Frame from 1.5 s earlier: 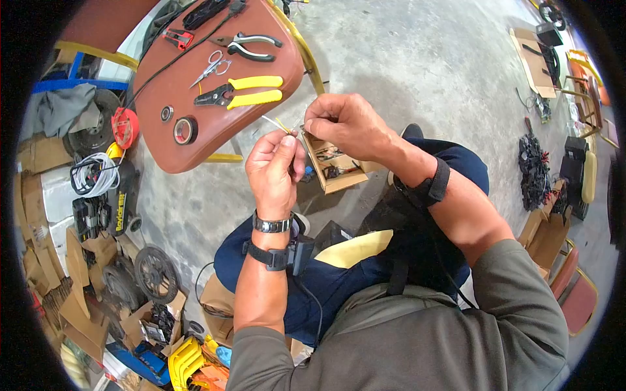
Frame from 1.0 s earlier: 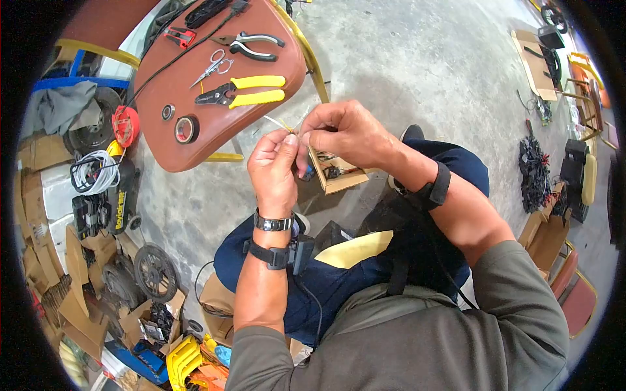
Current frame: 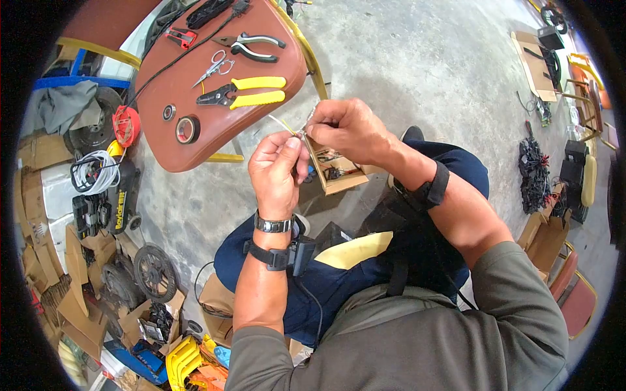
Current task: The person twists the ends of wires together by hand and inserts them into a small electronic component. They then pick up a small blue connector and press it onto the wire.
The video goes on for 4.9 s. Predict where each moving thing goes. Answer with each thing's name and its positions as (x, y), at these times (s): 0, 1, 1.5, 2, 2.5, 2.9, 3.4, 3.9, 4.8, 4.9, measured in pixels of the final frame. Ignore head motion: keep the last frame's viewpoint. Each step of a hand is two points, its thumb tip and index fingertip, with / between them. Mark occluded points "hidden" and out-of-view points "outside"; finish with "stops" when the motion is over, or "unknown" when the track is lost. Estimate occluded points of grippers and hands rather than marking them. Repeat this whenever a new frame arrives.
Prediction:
right hand: (316, 130)/(312, 132) (314, 136)/(310, 138) (312, 144)/(309, 144) (314, 127)/(312, 129) (312, 134)/(308, 136) (311, 141)/(307, 141) (315, 123)/(313, 125) (311, 135)/(308, 137) (308, 148)/(303, 151) (311, 144)/(309, 147)

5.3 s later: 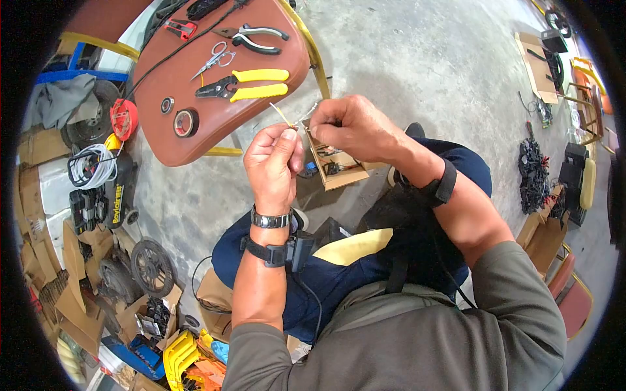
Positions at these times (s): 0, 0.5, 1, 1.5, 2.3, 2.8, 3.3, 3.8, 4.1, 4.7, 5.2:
black cable with exposed wires and blue connector: (293, 127) (286, 126) (286, 126) (288, 124) (275, 110) (267, 111) (273, 116) (277, 123) stops
left hand: (289, 131)/(293, 128) (280, 129)/(284, 128) (282, 130)/(284, 130) (283, 130)/(293, 122) (276, 115)/(277, 108) (260, 115)/(267, 109) (270, 122)/(273, 115) (273, 127)/(277, 121) stops
right hand: (318, 129)/(319, 130) (331, 138)/(334, 140) (325, 129)/(325, 123) (313, 120)/(308, 116) (295, 109)/(292, 109) (286, 99)/(286, 99) (291, 104)/(289, 105) (295, 132)/(292, 129) (305, 108)/(303, 103) (305, 114)/(303, 115) (302, 125)/(300, 125)

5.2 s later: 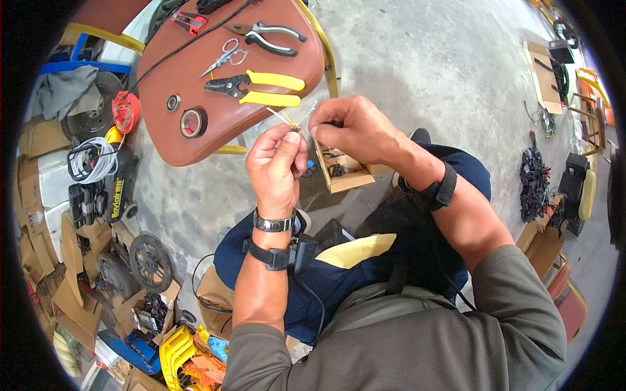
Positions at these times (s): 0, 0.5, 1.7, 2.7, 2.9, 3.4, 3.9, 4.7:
black cable with exposed wires and blue connector: (295, 129) (296, 129) (295, 128) (308, 131) (304, 129) (305, 130) (305, 131) (315, 135)
left hand: (291, 134)/(295, 126) (293, 135)/(294, 128) (291, 134)/(295, 127) (305, 136)/(306, 129) (301, 135)/(303, 129) (304, 135)/(305, 130) (303, 137)/(304, 132) (313, 140)/(314, 135)
right hand: (317, 132)/(315, 131) (314, 141)/(310, 144) (341, 152)/(343, 150) (323, 136)/(321, 137) (325, 139)/(321, 137) (326, 140)/(322, 137) (327, 132)/(327, 130) (333, 125)/(331, 122)

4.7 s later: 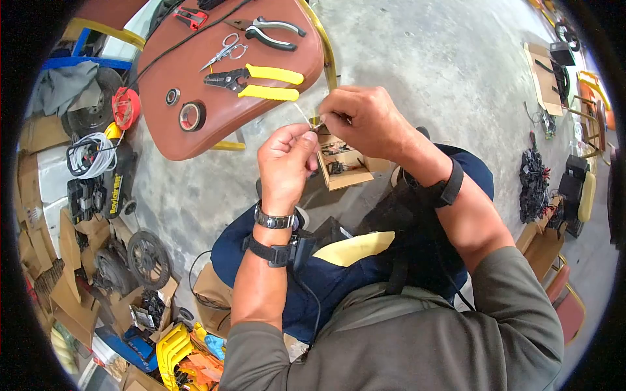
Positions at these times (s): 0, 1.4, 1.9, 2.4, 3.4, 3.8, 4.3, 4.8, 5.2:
black cable with exposed wires and blue connector: (313, 129) (314, 130) (312, 131) (294, 125) (309, 131) (288, 123) (295, 130) (296, 131) (303, 130)
left hand: (311, 133)/(312, 129) (312, 134)/(313, 128) (307, 136)/(308, 130) (292, 130)/(292, 124) (305, 134)/(306, 129) (287, 129)/(289, 119) (294, 138)/(295, 127) (297, 136)/(298, 129) (301, 136)/(302, 128)
right hand: (331, 119)/(329, 116) (331, 109)/(329, 108) (331, 113)/(329, 111) (324, 150)/(324, 148) outside/(391, 388) (322, 127)/(329, 122) (309, 138)/(308, 134) (324, 124)/(321, 122) (316, 122)/(315, 123)

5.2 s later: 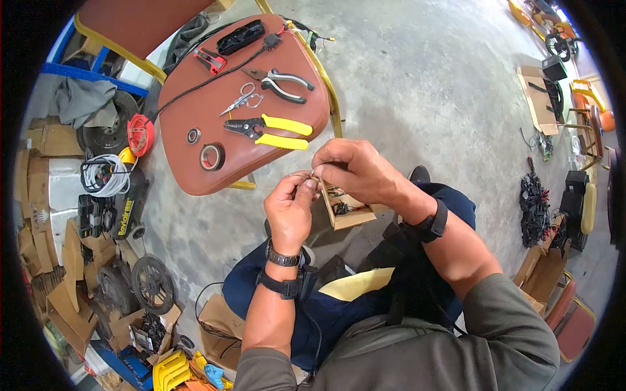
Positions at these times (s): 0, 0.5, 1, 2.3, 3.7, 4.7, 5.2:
black cable with exposed wires and blue connector: (312, 176) (305, 177) (301, 175) (312, 177) (316, 179) (327, 190) (322, 194)
left hand: (310, 181)/(311, 174) (305, 181)/(307, 176) (300, 178)/(301, 172) (310, 182)/(311, 176) (315, 185)/(318, 180) (328, 196)/(328, 188) (329, 196)/(319, 199)
right hand: (323, 170)/(323, 171) (327, 166)/(325, 164) (321, 181)/(321, 180) (329, 164)/(326, 162) (324, 163)/(319, 166) (336, 176)/(337, 175) (329, 179)/(331, 176)

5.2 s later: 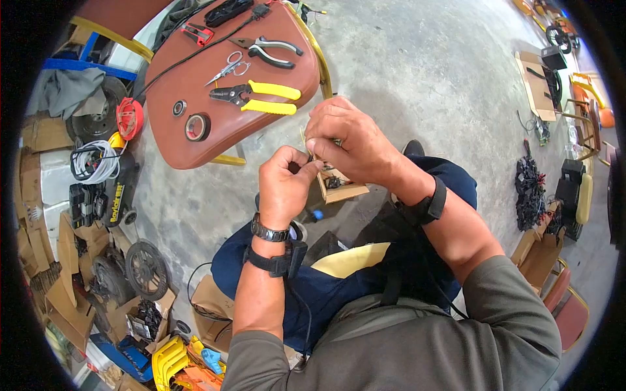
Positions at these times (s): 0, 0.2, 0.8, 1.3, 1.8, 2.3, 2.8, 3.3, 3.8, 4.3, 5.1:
black cable with exposed wires and blue connector: (311, 159) (309, 159) (303, 156) (293, 145) (288, 141) (294, 143) (289, 143) (297, 146) (298, 147) (293, 147) (289, 144)
left hand: (318, 163)/(308, 167) (318, 165)/(307, 168) (307, 162)/(308, 160) (293, 148)/(304, 149) (288, 145)/(299, 146) (293, 146)/(301, 145) (293, 147)/(295, 143) (303, 152)/(298, 144) (305, 154)/(299, 146) (295, 151)/(301, 150) (287, 146)/(299, 148)
right hand: (318, 142)/(320, 140) (315, 134)/(315, 134) (315, 130)/(307, 131) (316, 126)/(311, 128) (312, 129)/(309, 127) (311, 121)/(309, 129) (315, 124)/(311, 128) (320, 124)/(316, 127) (322, 126)/(316, 128) (318, 130)/(312, 130) (318, 130)/(313, 130)

